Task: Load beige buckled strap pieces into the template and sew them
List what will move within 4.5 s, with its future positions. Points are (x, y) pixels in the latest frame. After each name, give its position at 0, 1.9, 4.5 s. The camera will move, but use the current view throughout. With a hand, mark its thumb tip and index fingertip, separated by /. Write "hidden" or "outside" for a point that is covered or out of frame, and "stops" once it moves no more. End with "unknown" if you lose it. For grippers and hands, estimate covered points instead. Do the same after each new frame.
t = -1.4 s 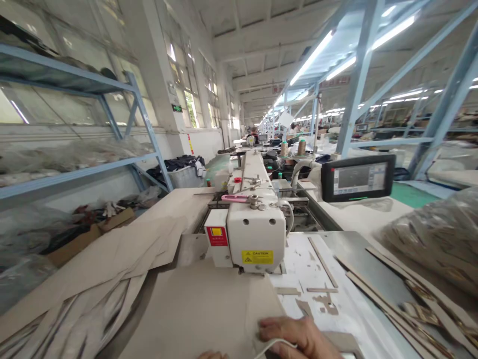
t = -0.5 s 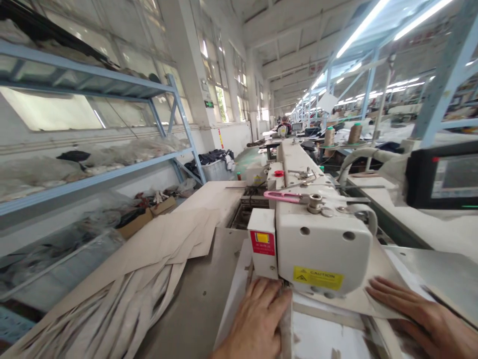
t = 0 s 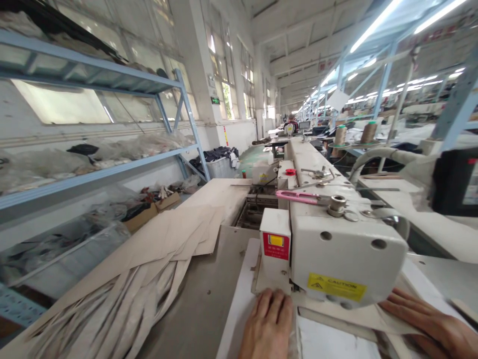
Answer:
beige fabric panel with handle: (358, 314) (357, 301) (385, 305)
left hand: (291, 334)/(289, 299) (273, 319)/(285, 297) outside
right hand: (398, 327)/(374, 303) outside/(397, 331) unknown

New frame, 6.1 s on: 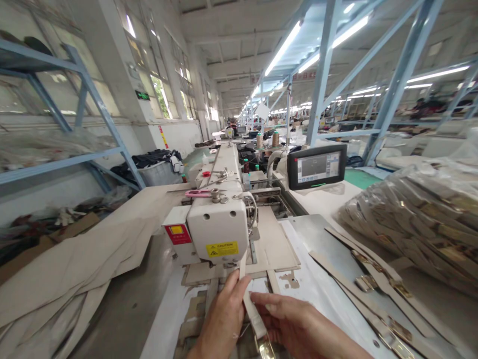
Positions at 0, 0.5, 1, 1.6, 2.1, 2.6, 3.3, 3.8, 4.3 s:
beige fabric panel with handle: (260, 254) (260, 254) (260, 254) (259, 244) (262, 242) (262, 242) (262, 241) (261, 241) (261, 245)
beige strap with buckle: (254, 317) (249, 316) (242, 303) (251, 301) (250, 304) (253, 309) (250, 311) (248, 312) (244, 313)
left hand: (235, 297)/(254, 278) (238, 307)/(246, 287) (243, 295)/(252, 287) (246, 288)/(254, 276) (236, 287)/(251, 270) (239, 292)/(250, 275) (241, 300)/(248, 278) (235, 302)/(248, 277) (230, 310)/(244, 281)

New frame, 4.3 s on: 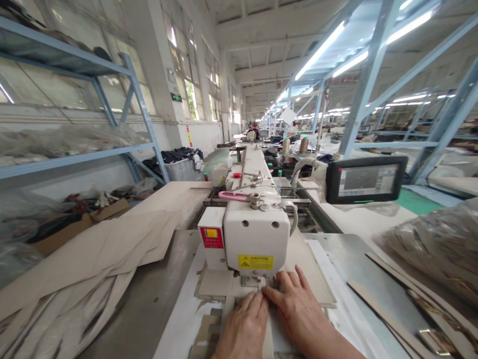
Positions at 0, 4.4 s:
beige fabric panel with handle: (293, 261) (211, 305)
left hand: (252, 329)/(268, 298) (257, 353)/(264, 338)
right hand: (274, 298)/(262, 292) (282, 348)/(258, 321)

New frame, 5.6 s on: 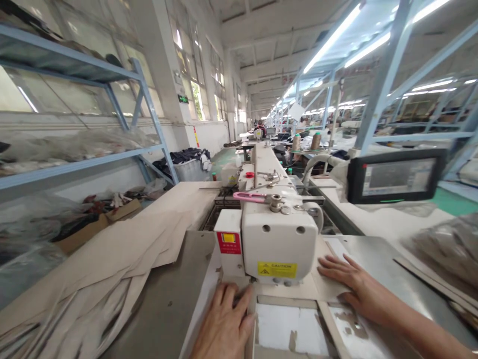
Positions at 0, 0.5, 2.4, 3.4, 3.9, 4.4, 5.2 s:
beige fabric panel with handle: (299, 287) (308, 282) (310, 281) hidden (326, 286) (311, 275) (314, 266)
beige strap with buckle: hidden hidden hidden outside (414, 317) (298, 331) (294, 329)
left hand: (243, 316)/(257, 290) (230, 311)/(251, 289) (225, 309)/(243, 287) unknown
right hand: (349, 296)/(318, 270) (348, 322)/(323, 293) (328, 324)/(325, 290) (448, 323)/(470, 333) (391, 291)/(399, 295) unknown

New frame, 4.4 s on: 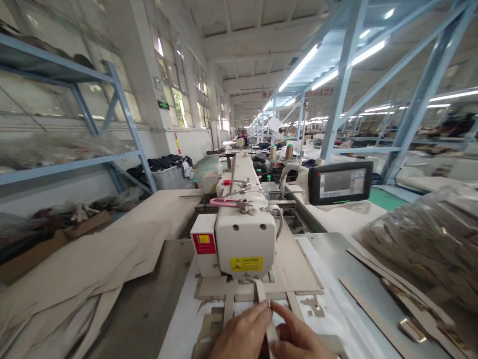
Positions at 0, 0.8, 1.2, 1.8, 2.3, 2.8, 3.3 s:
beige fabric panel with handle: (279, 269) (282, 261) (283, 260) (280, 260) (279, 264) (276, 273) (273, 281)
beige strap with buckle: (267, 321) (263, 319) (268, 322) (265, 331) (263, 336) (258, 334) (256, 339)
left hand: (261, 334)/(275, 313) (252, 306)/(273, 291) (251, 313)/(268, 292) (257, 311)/(273, 297) (257, 321)/(268, 304) (244, 327)/(258, 308) (246, 329)/(260, 305)

